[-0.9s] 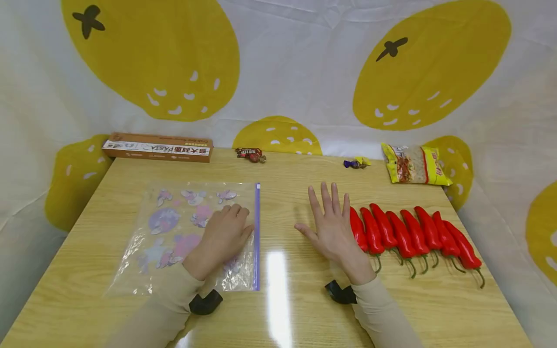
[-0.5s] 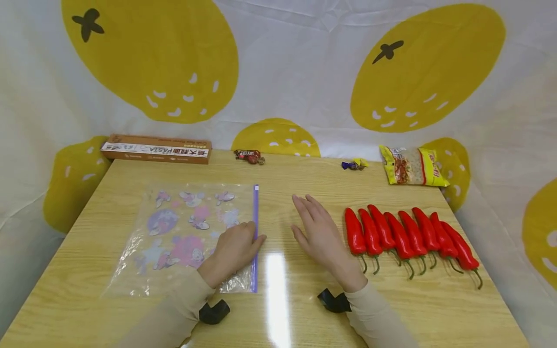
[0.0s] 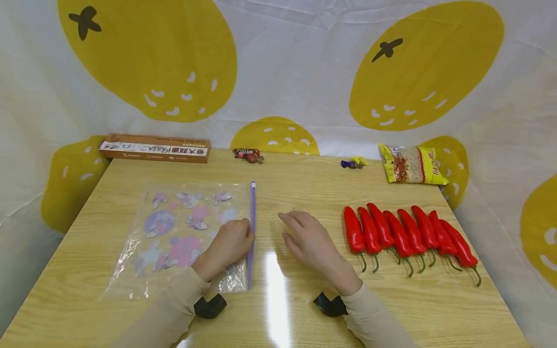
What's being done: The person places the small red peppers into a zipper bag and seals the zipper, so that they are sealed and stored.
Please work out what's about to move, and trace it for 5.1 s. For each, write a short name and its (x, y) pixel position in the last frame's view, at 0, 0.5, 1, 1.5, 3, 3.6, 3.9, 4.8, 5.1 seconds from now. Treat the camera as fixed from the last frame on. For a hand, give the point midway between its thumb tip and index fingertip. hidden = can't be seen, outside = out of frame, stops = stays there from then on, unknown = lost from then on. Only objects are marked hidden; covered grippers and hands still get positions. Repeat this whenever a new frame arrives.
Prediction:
clear zipper bag with purple zip: (185, 239) (197, 238) (200, 238) (206, 241) (190, 238) stops
red pepper: (353, 230) (353, 230) (353, 230) (353, 230) (351, 228) (346, 228) (317, 224) (234, 241) (212, 238)
left hand: (246, 238) (252, 241) (228, 229) (220, 225) (230, 227) (231, 228) (233, 229) (238, 233) (238, 234)
right hand: (279, 227) (262, 245) (266, 253) (274, 250) (352, 238) (355, 240) (331, 228) (250, 248) (238, 244)

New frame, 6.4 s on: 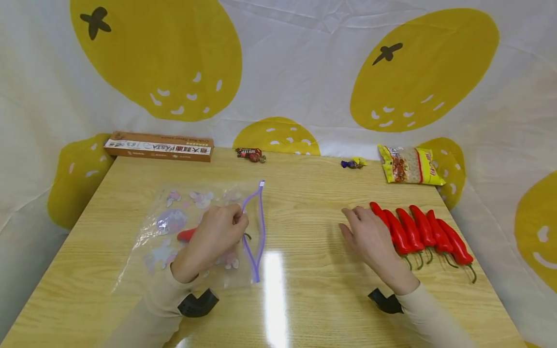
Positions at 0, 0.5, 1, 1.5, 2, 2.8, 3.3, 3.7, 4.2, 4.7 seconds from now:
red pepper: (369, 226) (367, 226) (360, 224) (313, 224) (256, 245) (231, 252) (227, 253) (221, 262) stops
right hand: (342, 220) (371, 240) (371, 236) (329, 230) (269, 241) (241, 243) (241, 242) (302, 221) (381, 217) (383, 231)

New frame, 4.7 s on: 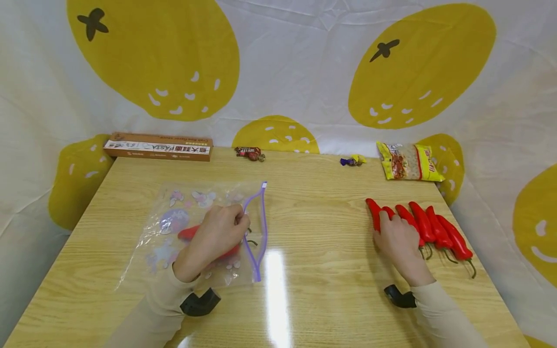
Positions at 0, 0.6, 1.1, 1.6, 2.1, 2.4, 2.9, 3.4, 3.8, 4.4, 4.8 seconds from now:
red pepper: (375, 216) (326, 209) (269, 238) (245, 249) (198, 246) (194, 247) (186, 249) stops
red pepper: (389, 213) (389, 213) (389, 213) (389, 213) (389, 213) (389, 213) (389, 213) (390, 218) (390, 219) (387, 221) (335, 224)
left hand: (239, 224) (240, 224) (241, 225) (240, 224) (239, 225) (238, 225) (239, 225) (241, 211) (240, 215) stops
right hand: (383, 228) (338, 215) (282, 239) (256, 251) (240, 251) (234, 254) (259, 240) (361, 218) (394, 221) (394, 227) (341, 223)

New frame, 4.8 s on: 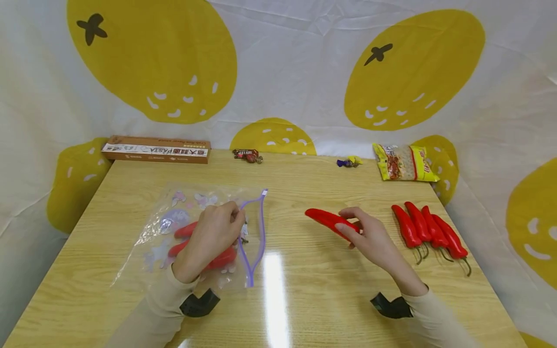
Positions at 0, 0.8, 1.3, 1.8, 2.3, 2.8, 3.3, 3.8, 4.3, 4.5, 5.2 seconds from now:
red pepper: (332, 221) (257, 243) (237, 242) (229, 245) (224, 251) stops
red pepper: (406, 225) (406, 225) (406, 225) (406, 225) (406, 225) (400, 214) (402, 219) (363, 208) (280, 234) (267, 239) (237, 235)
right hand: (338, 222) (268, 245) (245, 242) (238, 246) (294, 224) (402, 214) (409, 231) (370, 213) (292, 236) (280, 240) (246, 240)

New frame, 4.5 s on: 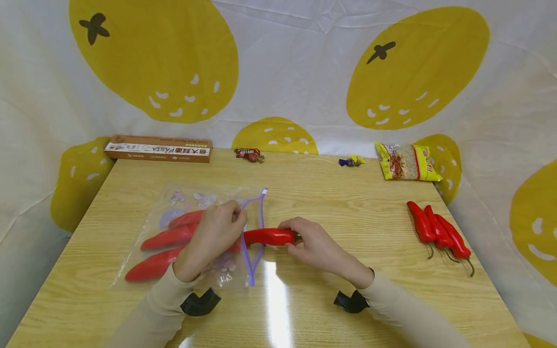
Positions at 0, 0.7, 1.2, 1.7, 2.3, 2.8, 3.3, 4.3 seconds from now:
red pepper: (267, 237) (238, 234) (217, 231) hidden hidden hidden hidden hidden
red pepper: (421, 222) (421, 222) (421, 222) (421, 222) (421, 222) (414, 216) (403, 214) (264, 236)
right hand: (282, 240) (247, 239) (236, 233) (253, 231) (390, 214) (424, 230) (414, 224) (280, 238)

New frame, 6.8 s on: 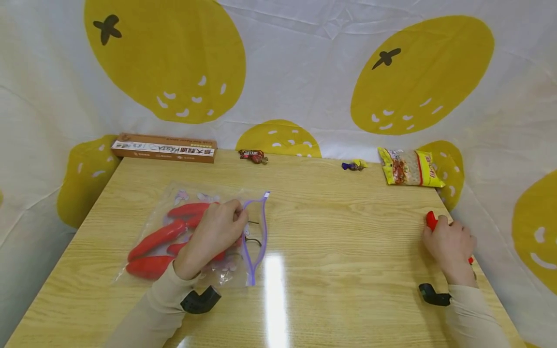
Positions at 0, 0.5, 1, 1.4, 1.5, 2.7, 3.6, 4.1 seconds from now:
red pepper: (432, 221) (432, 225) (379, 208) (301, 225) (283, 232) (233, 242) stops
right hand: (437, 228) (438, 239) (384, 210) (311, 230) (295, 238) (240, 245) (295, 228) (429, 225)

